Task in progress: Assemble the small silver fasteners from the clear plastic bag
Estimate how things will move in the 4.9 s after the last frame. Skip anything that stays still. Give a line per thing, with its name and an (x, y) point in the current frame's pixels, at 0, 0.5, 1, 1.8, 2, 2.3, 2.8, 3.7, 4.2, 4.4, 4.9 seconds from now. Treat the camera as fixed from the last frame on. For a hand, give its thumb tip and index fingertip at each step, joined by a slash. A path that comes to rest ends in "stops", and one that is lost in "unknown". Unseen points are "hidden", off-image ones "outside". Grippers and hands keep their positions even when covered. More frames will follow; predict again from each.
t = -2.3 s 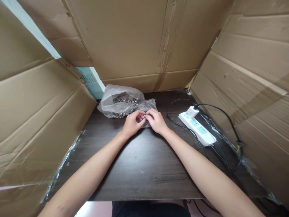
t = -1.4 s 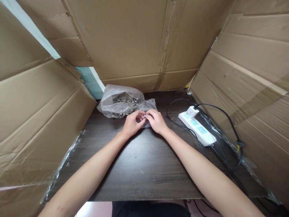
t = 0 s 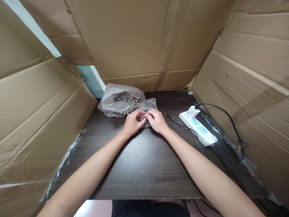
left hand: (145, 118)/(145, 115) (145, 118)/(146, 115) (144, 115)/(145, 110) (144, 116)/(145, 112) (144, 116)/(145, 112) (144, 116)/(145, 112) (146, 117)/(147, 113) (128, 101)/(129, 103) (145, 118)/(148, 117) (145, 118)/(148, 115) (143, 118)/(146, 110)
right hand: (146, 114)/(146, 119) (146, 113)/(145, 118) (147, 113)/(146, 117) (146, 115)/(146, 117) (146, 115)/(145, 116) (146, 115)/(145, 116) (147, 113)/(146, 115) (147, 115)/(145, 116) (150, 114)/(148, 112) stops

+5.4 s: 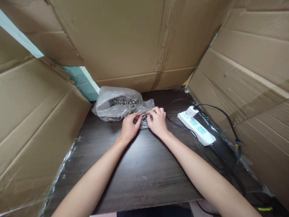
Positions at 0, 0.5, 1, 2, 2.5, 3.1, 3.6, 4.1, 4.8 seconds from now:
right hand: (148, 115)/(145, 115) (149, 117)/(146, 117) (152, 116)/(149, 107) (147, 117)/(149, 118) (146, 119)/(147, 118) (147, 120)/(147, 119) (146, 116)/(145, 115) (146, 116)/(143, 113) (145, 117)/(140, 114)

